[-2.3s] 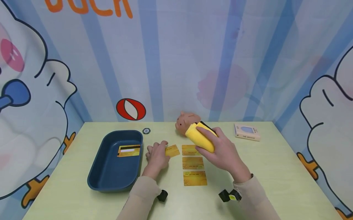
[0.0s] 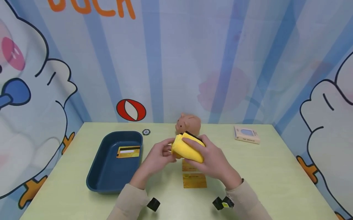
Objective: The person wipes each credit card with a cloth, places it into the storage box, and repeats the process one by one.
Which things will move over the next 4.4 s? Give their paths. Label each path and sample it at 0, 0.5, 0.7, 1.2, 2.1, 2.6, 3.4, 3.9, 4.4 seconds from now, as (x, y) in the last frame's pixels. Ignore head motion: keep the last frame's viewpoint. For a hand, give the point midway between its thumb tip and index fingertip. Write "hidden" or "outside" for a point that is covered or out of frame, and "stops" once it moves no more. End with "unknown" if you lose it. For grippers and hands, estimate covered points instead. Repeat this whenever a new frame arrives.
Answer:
folded yellow cloth with black trim: (188, 147) (184, 150) (183, 151) (185, 148) (194, 143) (202, 137) (200, 138) (199, 138) (190, 144)
gold credit card: hidden hidden hidden hidden (173, 141) (173, 139) (178, 144) (181, 144) (177, 147)
left hand: (177, 144) (179, 145) (180, 145) (176, 140) (168, 135) (166, 134) (172, 141) (177, 144) (178, 141)
right hand: (183, 147) (178, 151) (176, 152) (179, 148) (189, 143) (195, 137) (193, 138) (193, 138) (185, 144)

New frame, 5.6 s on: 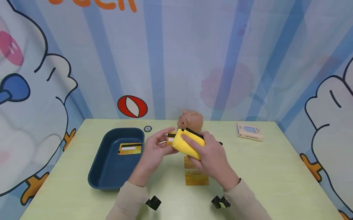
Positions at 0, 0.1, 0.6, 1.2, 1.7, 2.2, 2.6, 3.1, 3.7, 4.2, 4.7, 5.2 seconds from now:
folded yellow cloth with black trim: (189, 143) (191, 143) (198, 139) (202, 136) (201, 137) (199, 137) (200, 137) (200, 137) (200, 138) (202, 137) (207, 134) (208, 134)
gold credit card: (176, 141) (175, 140) (171, 138) (158, 134) (133, 135) (122, 154) (127, 160) (128, 162) stops
left hand: (176, 135) (173, 134) (167, 132) (153, 129) (131, 130) (121, 145) (125, 150) (126, 151) (124, 151) (133, 141) (178, 145) (190, 164)
right hand: (184, 143) (186, 142) (193, 138) (196, 135) (195, 136) (193, 137) (194, 137) (194, 137) (193, 137) (196, 136) (200, 133) (201, 133)

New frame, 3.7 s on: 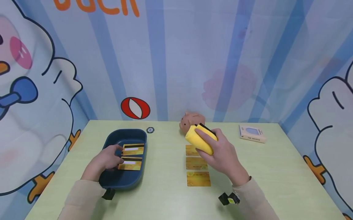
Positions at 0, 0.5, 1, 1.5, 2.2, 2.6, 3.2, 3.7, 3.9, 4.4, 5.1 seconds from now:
folded yellow cloth with black trim: (201, 139) (203, 138) (208, 135) (209, 135) (209, 135) (210, 135) (212, 133) (208, 135) (203, 138) (190, 148) (187, 147)
gold credit card: (199, 179) (199, 179) (199, 179) (199, 179) (199, 180) (199, 183) (199, 173) (191, 153) (190, 152) hidden hidden
left hand: (127, 152) (135, 141) (180, 146) (191, 165) (193, 174) (193, 176) (193, 163) (185, 145) (184, 145) (185, 144) (182, 140)
right hand: (195, 138) (197, 137) (201, 134) (202, 134) (202, 134) (203, 133) (205, 132) (201, 134) (197, 137) (184, 148) (181, 146)

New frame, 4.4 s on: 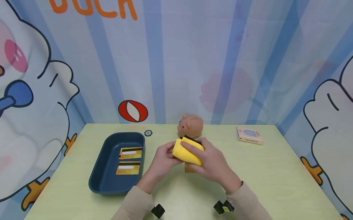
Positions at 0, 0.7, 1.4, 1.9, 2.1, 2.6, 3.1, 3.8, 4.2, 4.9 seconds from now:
folded yellow cloth with black trim: (189, 151) (186, 150) (194, 144) (200, 141) (204, 139) (206, 138) (206, 138) (206, 139) (202, 140) (188, 151)
left hand: (184, 147) (181, 143) (172, 136) (170, 137) (170, 137) (173, 140) (172, 140) (176, 142) (176, 140) (180, 143)
right hand: (183, 150) (180, 149) (188, 143) (195, 140) (197, 138) (199, 137) (199, 137) (198, 137) (195, 139) (182, 151)

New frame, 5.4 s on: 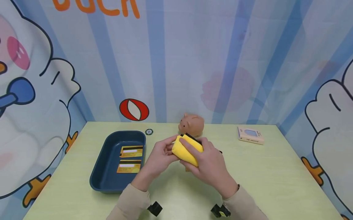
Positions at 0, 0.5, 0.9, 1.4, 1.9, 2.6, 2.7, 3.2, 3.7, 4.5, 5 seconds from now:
folded yellow cloth with black trim: (188, 150) (190, 146) (194, 144) (198, 142) (206, 138) (206, 136) (206, 137) (205, 137) (206, 137) (210, 134) (211, 134)
gold credit card: hidden (176, 138) (179, 142) (180, 142) (173, 139) (124, 148) (124, 155) (130, 163) (129, 166) (127, 173) (127, 173)
gold credit card: (188, 169) (188, 169) (188, 169) (188, 169) (188, 169) (188, 169) (188, 169) (188, 169) (188, 169) (188, 169) (200, 166)
left hand: (182, 142) (179, 138) (177, 137) (175, 136) (166, 134) (123, 140) (123, 146) (127, 153) (126, 150) (187, 158) (189, 160)
right hand: (181, 148) (184, 144) (186, 143) (190, 141) (197, 137) (198, 135) (197, 135) (197, 136) (198, 136) (202, 133) (203, 133)

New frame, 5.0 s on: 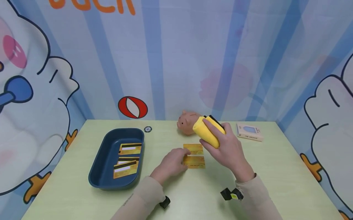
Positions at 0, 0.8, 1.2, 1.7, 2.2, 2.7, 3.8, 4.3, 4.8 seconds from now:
folded yellow cloth with black trim: (208, 131) (208, 132) (208, 132) (206, 133) (194, 141) (193, 142) (191, 142) (197, 139) (206, 134)
gold credit card: (194, 163) (193, 162) (194, 162) (191, 152) (182, 146) (183, 149) hidden (179, 137) (182, 138)
left hand: (188, 157) (187, 158) (187, 158) (185, 148) (181, 139) (182, 141) (178, 134) (173, 130) (174, 134)
right hand: (200, 130) (199, 130) (199, 131) (197, 132) (187, 141) (187, 142) (184, 142) (190, 138) (198, 133)

